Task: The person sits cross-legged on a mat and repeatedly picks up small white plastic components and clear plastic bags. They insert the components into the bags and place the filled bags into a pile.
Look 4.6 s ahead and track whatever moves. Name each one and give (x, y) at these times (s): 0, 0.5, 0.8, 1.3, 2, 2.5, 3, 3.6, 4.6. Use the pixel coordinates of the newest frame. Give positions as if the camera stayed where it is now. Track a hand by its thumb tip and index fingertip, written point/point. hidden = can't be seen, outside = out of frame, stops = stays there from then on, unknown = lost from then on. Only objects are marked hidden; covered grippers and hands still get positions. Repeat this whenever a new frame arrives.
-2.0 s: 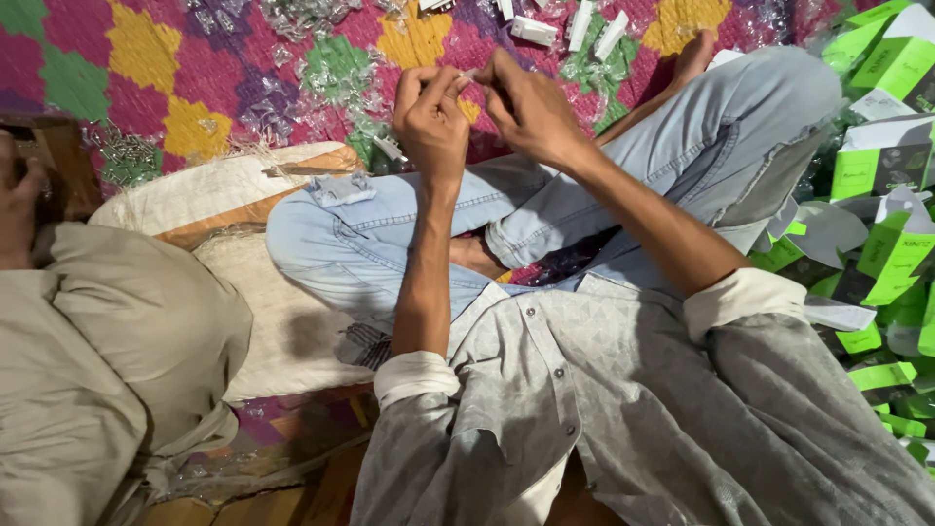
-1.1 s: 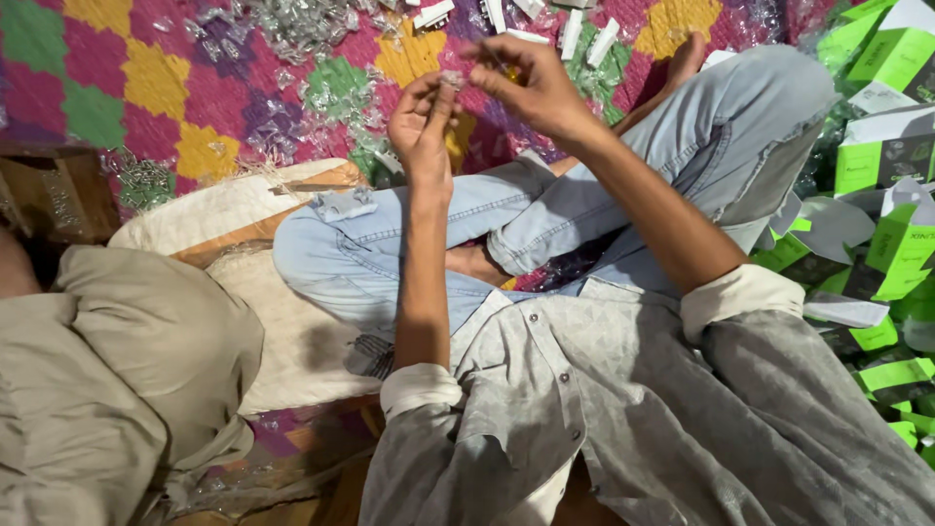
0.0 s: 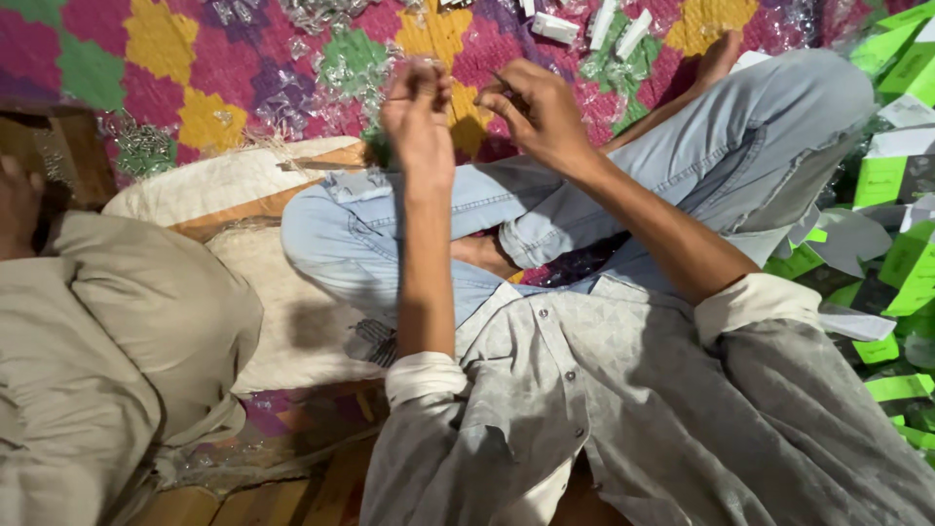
small yellow-handled screwdriver: (511, 94) (537, 72) (536, 72) (538, 68) (524, 71) hidden hidden (542, 59) (560, 54)
small clear plastic piece: (428, 67) (481, 71) (483, 76) (491, 77) (410, 57) hidden hidden hidden hidden
small clear plastic piece: hidden hidden hidden hidden hidden hidden hidden (477, 66) (520, 61)
left hand: (425, 71)/(424, 61) (473, 78)/(471, 70) (480, 79)/(481, 72) (479, 81)/(478, 76) (411, 70)/(411, 75) (284, 87)/(280, 81) unknown
right hand: (489, 100)/(495, 96) (494, 81)/(490, 61) (493, 79)/(490, 66) (503, 78)/(504, 70) (516, 77)/(514, 75) (538, 44)/(518, 26) (534, 53)/(523, 23) (509, 81)/(510, 50) (528, 56)/(527, 60)

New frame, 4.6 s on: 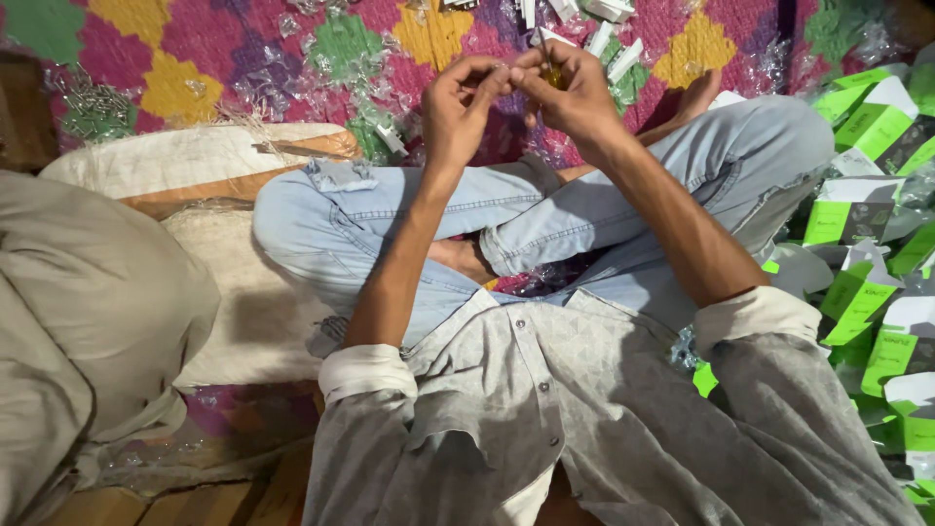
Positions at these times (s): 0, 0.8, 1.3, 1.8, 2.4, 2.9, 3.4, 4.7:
small clear plastic piece: (513, 73) (497, 71) (517, 98) (503, 77) (508, 87) (507, 102) (492, 90) hidden
left hand: (505, 71)/(505, 67) (483, 69)/(480, 62) (499, 85)/(505, 81) (502, 81)/(498, 83) (501, 92)/(506, 87) (499, 99)/(511, 89) (485, 94)/(488, 89) outside
right hand: (521, 69)/(520, 73) (506, 83)/(501, 67) (532, 49)/(536, 41) (508, 75)/(505, 66) (527, 73)/(530, 73) (582, 35)/(577, 25) (502, 89)/(503, 72) (522, 55)/(524, 50)

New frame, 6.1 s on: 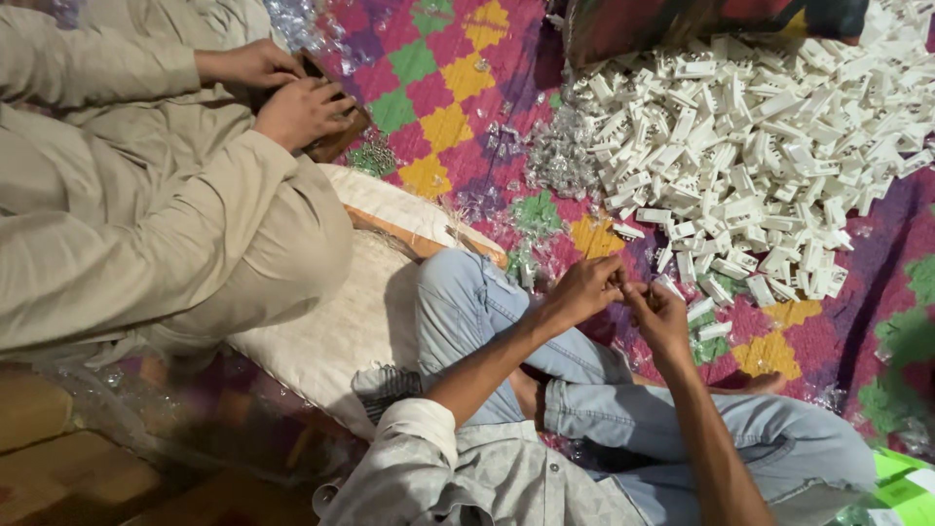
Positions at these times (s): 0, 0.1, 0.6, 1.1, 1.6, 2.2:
small yellow-handled screwdriver: hidden hidden (665, 301) (652, 312) stops
left hand: (620, 291)/(618, 277) (628, 295)/(620, 278) (632, 283)/(619, 279) (611, 283)/(589, 274) (612, 289)/(601, 278) (616, 295)/(614, 278)

